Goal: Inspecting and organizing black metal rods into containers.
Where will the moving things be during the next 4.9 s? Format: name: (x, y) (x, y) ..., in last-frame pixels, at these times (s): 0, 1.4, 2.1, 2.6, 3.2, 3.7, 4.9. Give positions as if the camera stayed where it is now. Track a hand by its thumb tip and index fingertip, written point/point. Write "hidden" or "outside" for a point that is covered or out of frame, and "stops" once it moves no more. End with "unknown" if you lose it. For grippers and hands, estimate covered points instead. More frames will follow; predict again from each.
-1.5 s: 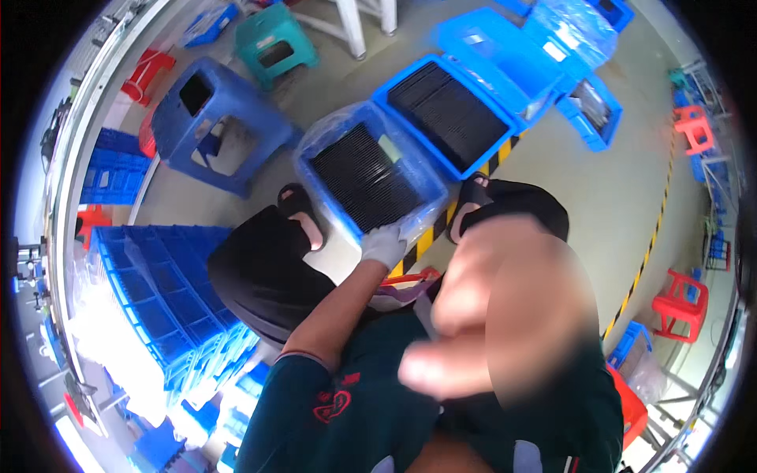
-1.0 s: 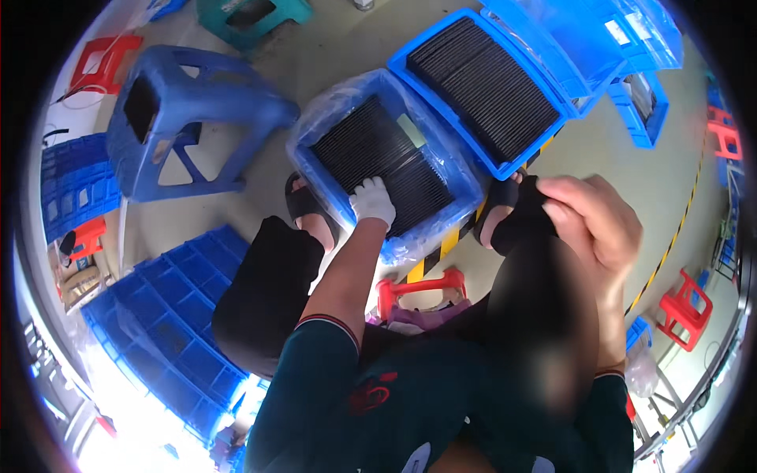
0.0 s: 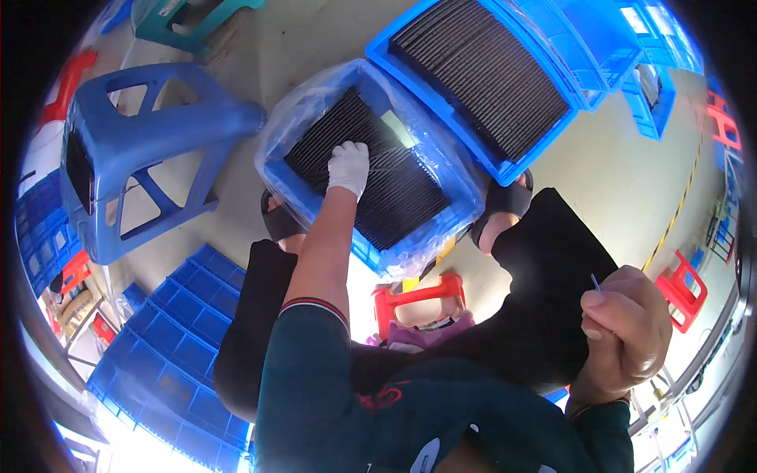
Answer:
bundle of black metal rods: (351, 147) (395, 219) (335, 281) (388, 361) (453, 355) (462, 360) (450, 348)
small thin metal pick tool: (596, 284) hidden (548, 193) hidden hidden hidden hidden
left hand: (357, 157)/(354, 152) (364, 173)/(392, 160) (368, 293)/(376, 170) (426, 410)/(482, 321) (482, 402)/(515, 325) (487, 409)/(526, 337) (476, 403)/(520, 327)
right hand: (568, 308)/(589, 296) (648, 214)/(638, 185) (603, 188)/(574, 144) (547, 130)/(425, 60) (407, 294)/(381, 205) (458, 273)/(420, 190) (442, 259)/(432, 163)

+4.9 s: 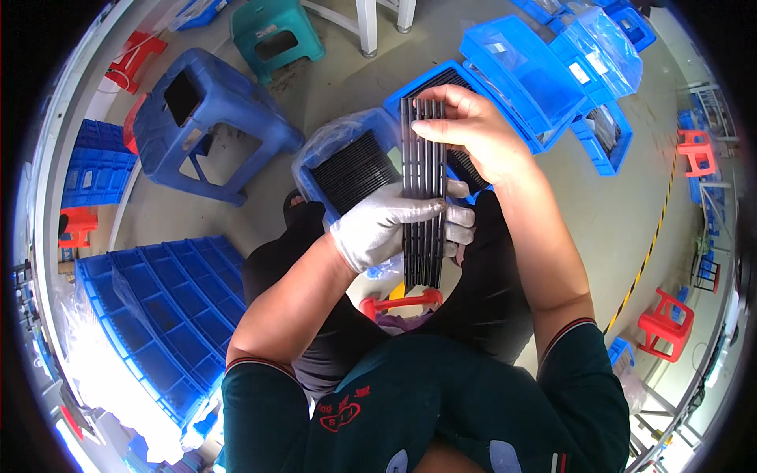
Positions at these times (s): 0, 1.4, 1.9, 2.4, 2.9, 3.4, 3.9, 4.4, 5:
bundle of black metal rods: (423, 193) (418, 190) (382, 162) (384, 161) stops
small thin metal pick tool: hidden hidden (424, 121) (404, 134) (405, 132) (400, 137) stops
left hand: (441, 202)/(465, 188) (435, 201)/(455, 183) (401, 161)/(422, 146) (407, 163)/(418, 147) stops
right hand: (416, 126)/(413, 105) (415, 125)/(410, 103) (430, 119)/(417, 105) (413, 131)/(406, 122) (411, 134)/(412, 121) (404, 137)/(409, 126) stops

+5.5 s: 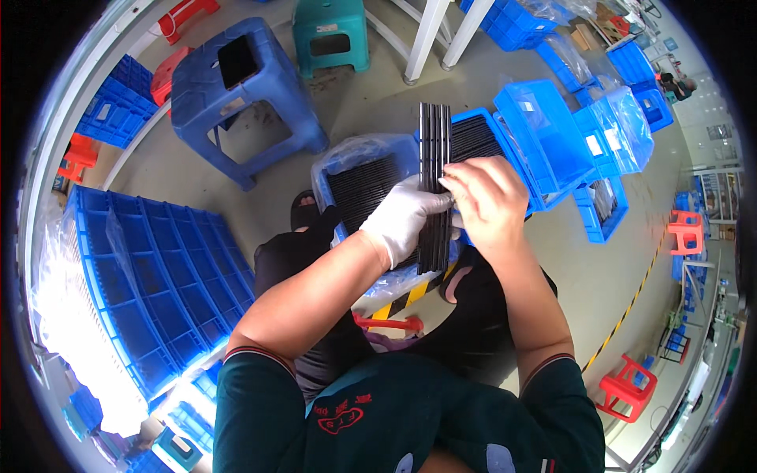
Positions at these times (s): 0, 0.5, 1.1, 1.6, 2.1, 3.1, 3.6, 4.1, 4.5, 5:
bundle of black metal rods: (434, 186) (435, 187) (436, 188) (437, 189) (435, 190) (442, 190) (414, 169) (408, 161) (404, 161) (409, 164)
left hand: (455, 198)/(460, 184) (455, 196)/(461, 183) (453, 201)/(459, 191) (454, 198)/(461, 190) (453, 198)/(461, 191) (455, 203)/(463, 195) (418, 142)/(443, 151) (417, 143)/(438, 142) (413, 143)/(435, 140) (420, 150)/(433, 146)
right hand: (450, 177)/(456, 168) (450, 174)/(455, 165) (441, 183)/(447, 174) (446, 179)/(453, 169) (447, 180)/(454, 172) (436, 182)/(438, 171) (464, 174)/(468, 166) (451, 181)/(455, 172) (447, 180)/(449, 171) (437, 186)/(447, 182)

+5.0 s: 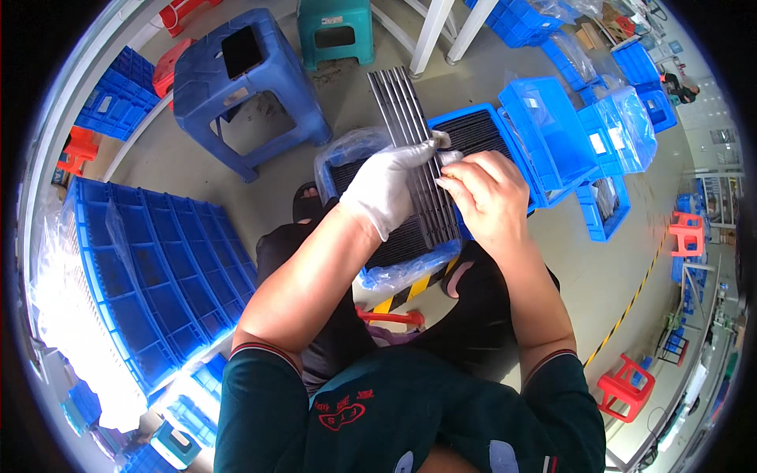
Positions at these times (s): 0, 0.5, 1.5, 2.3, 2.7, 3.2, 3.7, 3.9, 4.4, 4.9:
right hand: (445, 179)/(455, 175) (449, 175)/(455, 165) (448, 173)/(451, 164) (450, 181)/(454, 174) (445, 178)/(451, 171) (438, 188)/(440, 179) (443, 181)/(447, 173) (439, 184)/(443, 176) (439, 189)/(445, 180) (427, 192)/(429, 186)

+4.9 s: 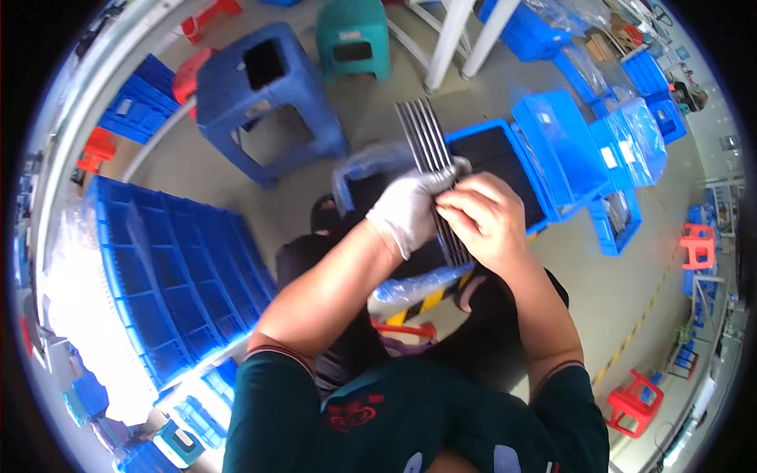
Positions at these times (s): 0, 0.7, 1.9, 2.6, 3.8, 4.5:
bundle of black metal rods: (438, 182) (425, 223) (474, 147) (478, 152) hidden hidden
left hand: (448, 167)/(463, 165) (438, 225)/(440, 225) (480, 146)/(476, 140) (471, 137)/(472, 132) (485, 169)/(490, 162) (501, 168)/(505, 153)
right hand: (447, 207)/(449, 201) (497, 313)/(503, 306) (560, 302)/(567, 281) (556, 297)/(565, 279) (558, 297)/(565, 280) (560, 304)/(567, 279)

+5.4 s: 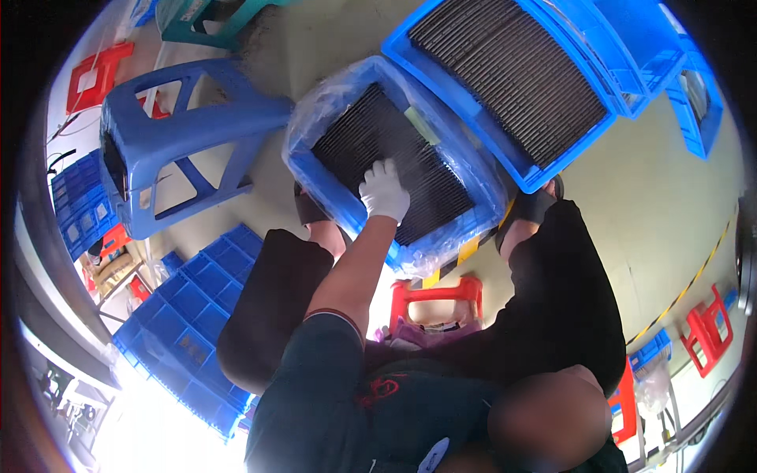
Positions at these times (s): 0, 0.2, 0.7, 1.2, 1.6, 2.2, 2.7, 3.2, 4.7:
bundle of black metal rods: hidden hidden hidden hidden (340, 125) (389, 161) (371, 228) (282, 316) (364, 393)
left hand: (400, 186)/(388, 162) (392, 176)/(386, 163) (365, 154)/(350, 132) (351, 133)/(344, 122) (344, 121)/(342, 122) (389, 170)/(402, 158) (359, 224)/(382, 178) (228, 290)/(235, 289) (364, 445)/(422, 388)
right hand: (506, 428)/(515, 412) (502, 427)/(512, 407) (500, 424)/(508, 402) (501, 419)/(504, 392) (500, 415)/(506, 392) (490, 410)/(501, 406) (515, 361)/(522, 363) (502, 353)/(505, 336) (292, 324)/(282, 258)

